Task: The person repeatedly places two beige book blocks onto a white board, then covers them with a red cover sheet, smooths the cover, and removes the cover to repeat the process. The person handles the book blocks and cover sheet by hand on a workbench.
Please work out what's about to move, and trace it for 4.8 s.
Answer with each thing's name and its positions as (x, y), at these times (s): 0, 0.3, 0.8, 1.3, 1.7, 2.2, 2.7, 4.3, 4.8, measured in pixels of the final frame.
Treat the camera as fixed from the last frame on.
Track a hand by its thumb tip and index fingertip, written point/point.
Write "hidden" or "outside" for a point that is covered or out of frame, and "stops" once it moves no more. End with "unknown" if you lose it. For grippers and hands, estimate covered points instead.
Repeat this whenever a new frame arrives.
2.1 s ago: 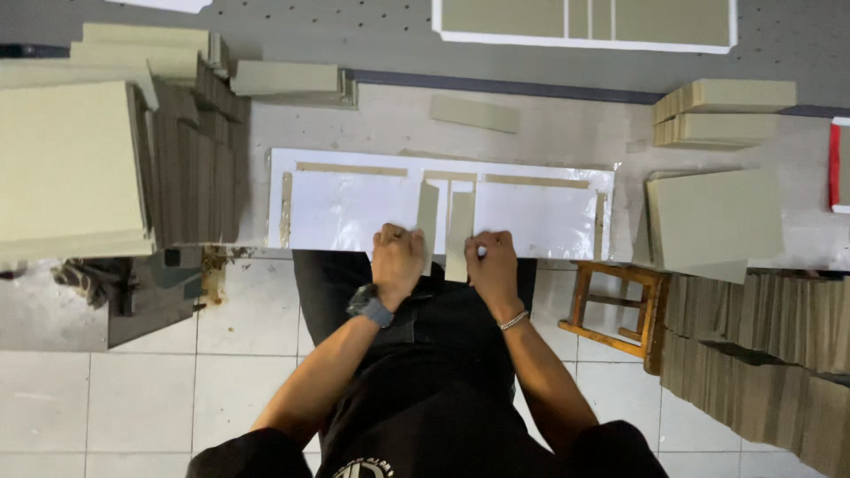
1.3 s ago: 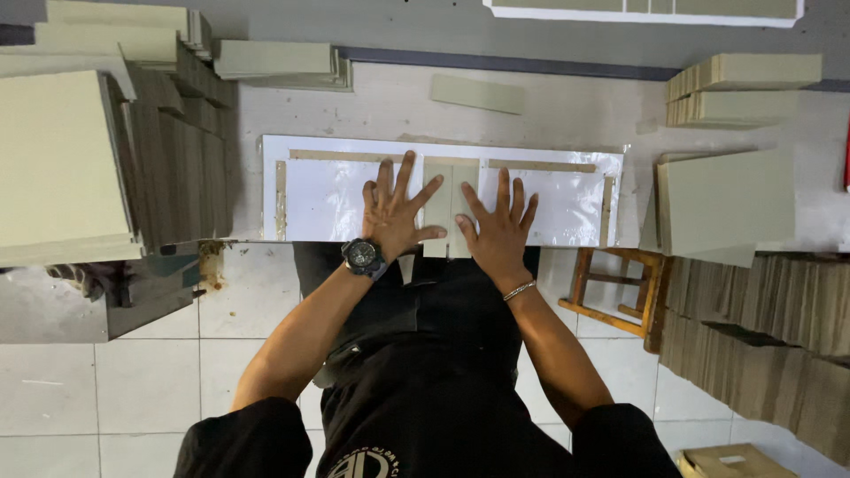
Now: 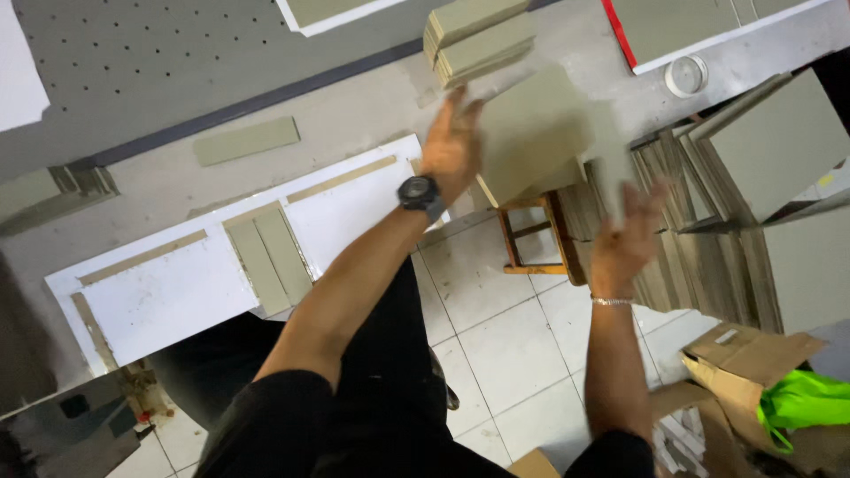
beige cardboard panel: (607, 159) (670, 233) (520, 244) (384, 229) (361, 226) (332, 234) stops
beige cardboard panel: (529, 134) (527, 138) (476, 72) (105, 284) (174, 312) (189, 308) (180, 309) (118, 314) (118, 314)
red cover sheet with white back: (16, 69) (16, 69) (16, 69) (16, 69) (16, 69) (16, 69) (16, 69) hidden (214, 117)
left hand: (467, 134)/(469, 90) (510, 171)/(516, 150) (423, 86)/(435, 73) (167, 332)/(142, 323) (234, 343)/(215, 339) (241, 324)/(246, 326) (235, 322)/(245, 325) (218, 251)/(192, 238) (152, 216)/(155, 211)
right hand: (611, 212)/(629, 183) (641, 270)/(629, 293) (516, 290)/(524, 300) (412, 257)/(418, 253) (380, 243)/(394, 241) (279, 301)/(271, 275) (222, 286)/(213, 253) unknown

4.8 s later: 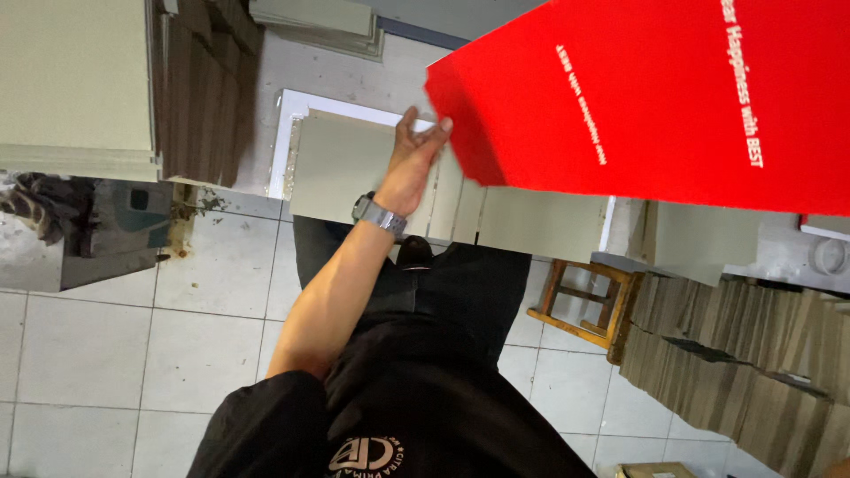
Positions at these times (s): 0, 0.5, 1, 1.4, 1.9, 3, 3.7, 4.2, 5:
red cover sheet with white back: (657, 104) (507, 205) (450, 204) (458, 205) (460, 204) (457, 201) (453, 203) (453, 203) (490, 149)
left hand: (453, 119)/(412, 108) (322, 166)/(317, 134) (290, 165)/(297, 132) (295, 166)/(302, 137) (293, 166)/(296, 138) (325, 153)/(306, 129) (320, 153)/(304, 131) (323, 152)/(305, 131) (288, 132)/(298, 124)

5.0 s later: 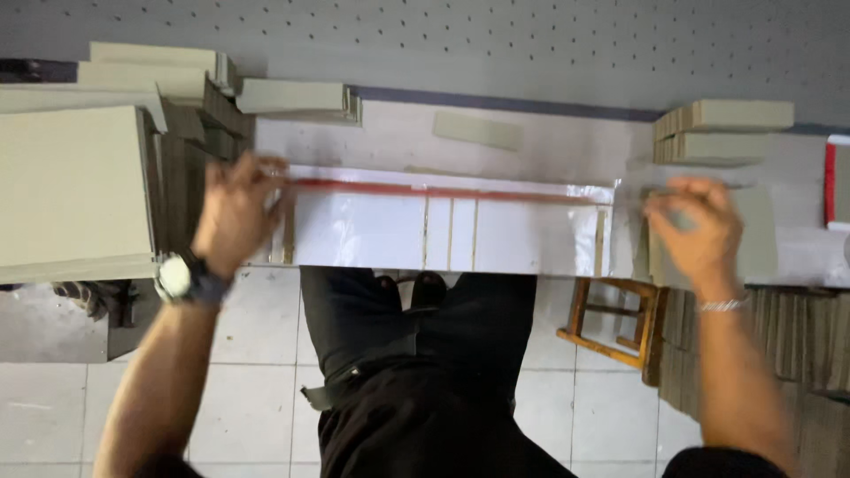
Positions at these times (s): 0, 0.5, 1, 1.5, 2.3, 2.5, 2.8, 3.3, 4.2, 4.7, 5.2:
narrow beige cardboard strip: hidden outside (612, 84) (612, 84) (612, 84) (612, 84) (612, 84) (612, 84) (612, 84) (612, 84) hidden
narrow beige cardboard strip: hidden (504, 3) (633, 83) (633, 83) (633, 83) (633, 83) (633, 83) (633, 83) (633, 83) hidden hidden
beige cardboard panel: hidden (579, 12) (699, 83) (699, 83) (699, 83) (699, 83) (699, 83) (699, 83) (699, 83) hidden hidden
beige cardboard panel: hidden (392, 15) (737, 72) stops
red cover sheet with white back: (449, 193) (475, 28) (613, 55) stops
narrow beige cardboard strip: (477, 130) (477, 130) (479, 129) (543, 207) (467, 257) (466, 256) (468, 253) (468, 236) (468, 228) stops
narrow beige cardboard strip: hidden hidden hidden (490, 132) (443, 247) (443, 247) (443, 245) (443, 235) (441, 228) stops
beige cardboard panel: (724, 232) (724, 232) (724, 232) (724, 232) (724, 232) (724, 232) (724, 232) (724, 232) (726, 236) outside (780, 389)
left hand: (281, 193)/(289, 185) outside (413, 132)/(417, 111) (470, 134)/(472, 118) (430, 257)/(425, 264) (441, 255)/(429, 247) (453, 270)/(443, 211) (452, 259)/(443, 198) (647, 230)/(675, 201) (710, 294)/(711, 231) (672, 273)/(679, 256)
right hand: (650, 208)/(659, 199) (604, 70)/(625, 53) (495, 148)/(501, 123) (547, 227)/(551, 224) (472, 275)/(473, 284) (477, 274)/(490, 279) (464, 253)/(470, 223) (462, 231)/(470, 201) (682, 286)/(719, 255) (825, 375)/(797, 379) (740, 411)/(747, 415)

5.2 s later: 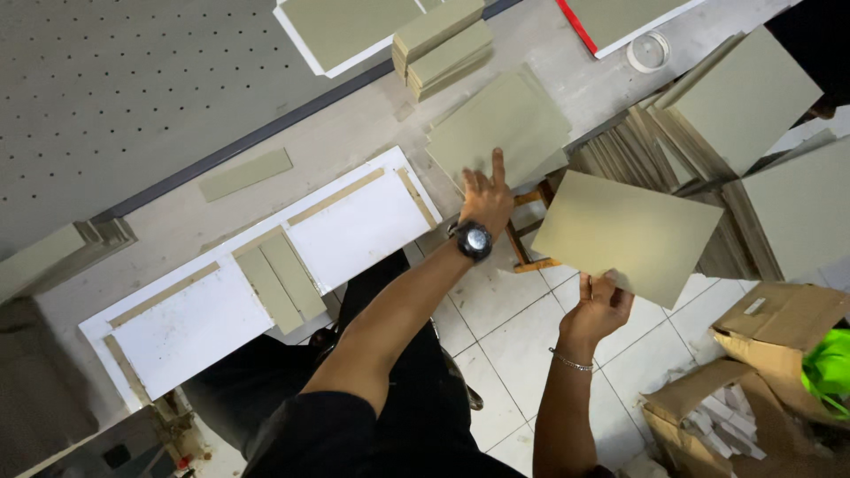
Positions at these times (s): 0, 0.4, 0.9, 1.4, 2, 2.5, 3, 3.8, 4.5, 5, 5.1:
beige cardboard panel: (627, 235) (565, 237) (381, 248) (369, 232) (340, 246) stops
beige cardboard panel: (499, 134) (477, 69) (128, 268) (198, 349) (219, 333) (194, 341) (171, 346) stops
red cover sheet with white back: hidden hidden outside outside outside outside outside outside outside (258, 71) (284, 94)
left hand: (499, 193)/(493, 175) (435, 101)/(413, 59) (198, 326)/(160, 306) (243, 367)/(227, 363) (259, 344)/(268, 347) (240, 355)/(266, 360) (223, 297)/(194, 277) (207, 301)/(185, 280) (207, 303)/(183, 283) (153, 229)/(148, 234) (142, 236)/(136, 236)
right hand: (609, 275)/(619, 274) (563, 287)/(576, 296) (412, 272)/(419, 269) (395, 256)/(402, 265) (233, 326)/(218, 293) (244, 306)/(225, 272) (311, 253)/(306, 222) (185, 148)/(164, 94) (81, 89)/outside unknown

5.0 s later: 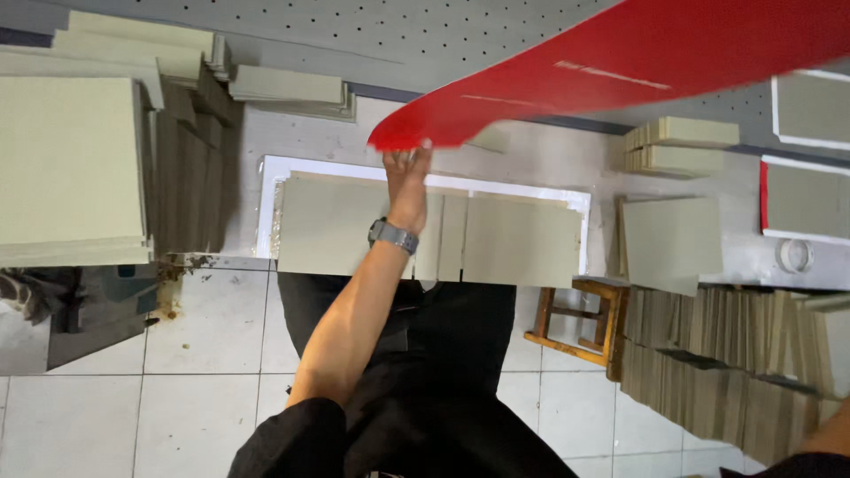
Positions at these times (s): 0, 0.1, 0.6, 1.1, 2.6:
red cover sheet with white back: (584, 80) (589, 110) (462, 247) (442, 250) (441, 245)
left hand: (427, 138)/(389, 132) (419, 139)/(387, 128) (302, 232)/(299, 197) (288, 229)/(287, 194) (295, 225)/(287, 194)

